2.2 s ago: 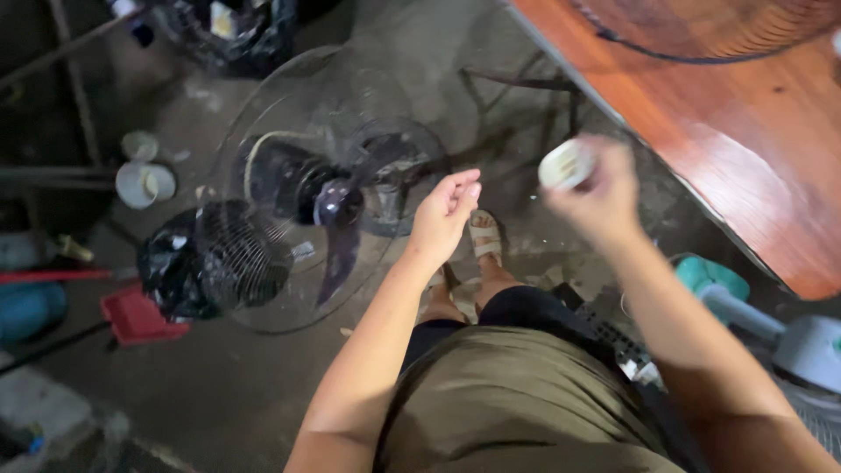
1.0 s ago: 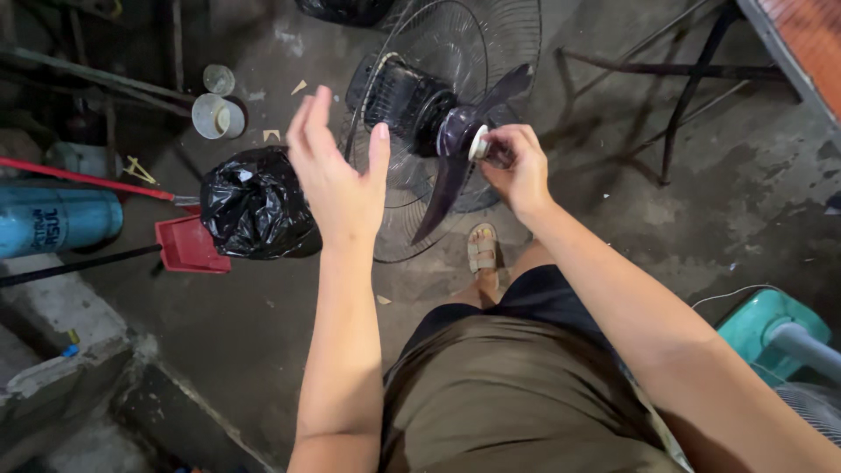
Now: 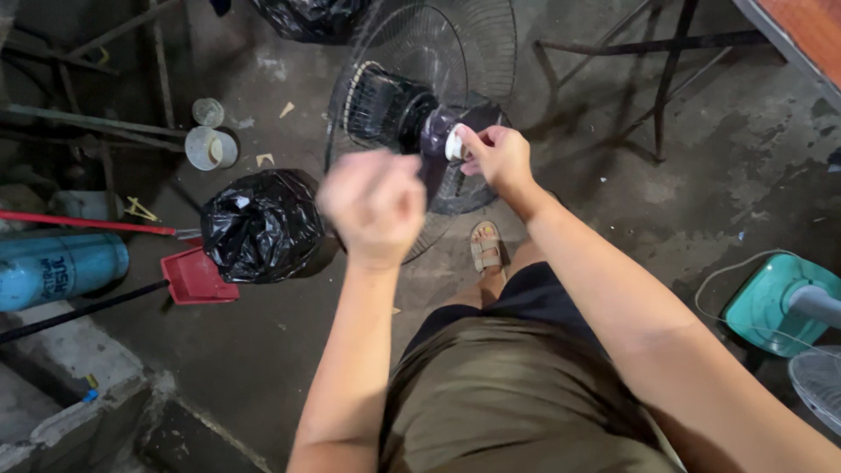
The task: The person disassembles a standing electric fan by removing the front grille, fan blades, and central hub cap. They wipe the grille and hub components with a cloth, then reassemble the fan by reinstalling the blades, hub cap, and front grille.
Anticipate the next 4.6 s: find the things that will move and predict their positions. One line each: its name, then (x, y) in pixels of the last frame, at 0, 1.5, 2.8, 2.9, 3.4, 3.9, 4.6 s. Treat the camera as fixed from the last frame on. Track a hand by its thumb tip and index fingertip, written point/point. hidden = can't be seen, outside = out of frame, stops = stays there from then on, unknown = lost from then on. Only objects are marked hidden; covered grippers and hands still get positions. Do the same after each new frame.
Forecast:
white hub cap: (456, 143) (470, 131) stops
left hand: (407, 164)/(396, 150) (434, 134)/(426, 117) stops
right hand: (460, 125)/(466, 146) (461, 158)/(463, 137) (471, 135)/(470, 155) (464, 142)/(472, 149) (467, 164)/(480, 125) (465, 157)/(473, 131) (511, 127)/(481, 137)

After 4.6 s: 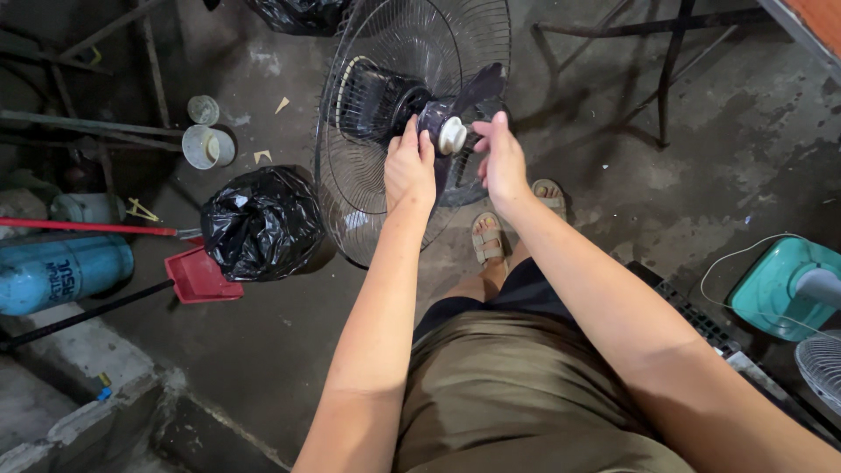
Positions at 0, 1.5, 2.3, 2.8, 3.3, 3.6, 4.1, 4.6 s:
white hub cap: (452, 135) (453, 130) (441, 155) stops
dark purple fan blades: (438, 125) (437, 120) (407, 124) (447, 124) (420, 150) (422, 144) (424, 145) (433, 151)
white wiping cloth: hidden hidden hidden hidden (716, 34) (454, 104) (441, 120) (452, 90)
left hand: (425, 133)/(412, 114) (427, 133)/(417, 113) (398, 142)/(384, 113) (435, 152)/(423, 108) (422, 163)/(397, 142) (422, 159)/(403, 134) (425, 158)/(412, 139) (428, 173)/(415, 153)
right hand: (501, 121)/(472, 132) (448, 140)/(462, 128) (728, 20)/(726, 21) unknown

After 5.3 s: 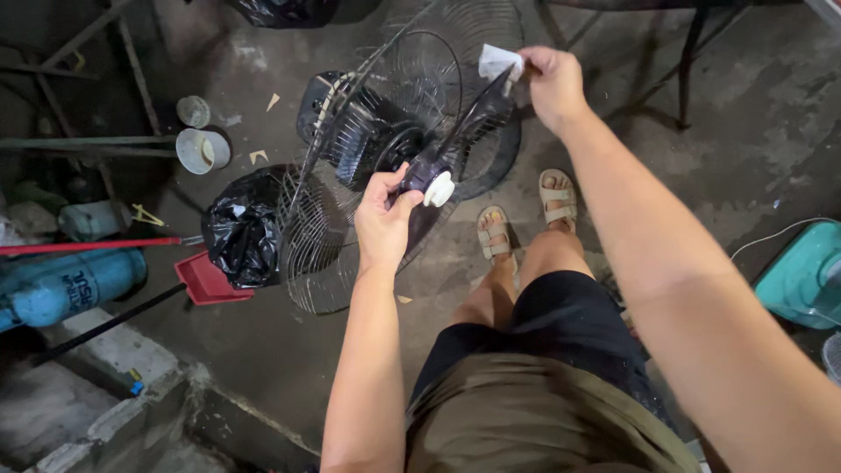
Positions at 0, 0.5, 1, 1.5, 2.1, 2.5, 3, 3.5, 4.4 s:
white wiping cloth: (501, 66) (455, 141) (443, 119) (512, 46) (525, 83) (441, 127) hidden hidden (466, 97)
left hand: (420, 195)/(411, 175) (411, 193)/(398, 180) (413, 194)/(397, 185) (413, 199)/(400, 191) (409, 204)/(398, 206) (422, 200)/(402, 198) (413, 178)/(395, 187) (414, 177)/(394, 185) (416, 186)/(411, 176)
right hand: (525, 73)/(512, 63) (459, 142)/(447, 133) (443, 123)/(435, 119) (528, 21)/(512, 28) (534, 95)/(526, 91) (462, 155)/(441, 142) (466, 154)/(447, 146) (463, 164)/(445, 152) (501, 102)/(483, 93)

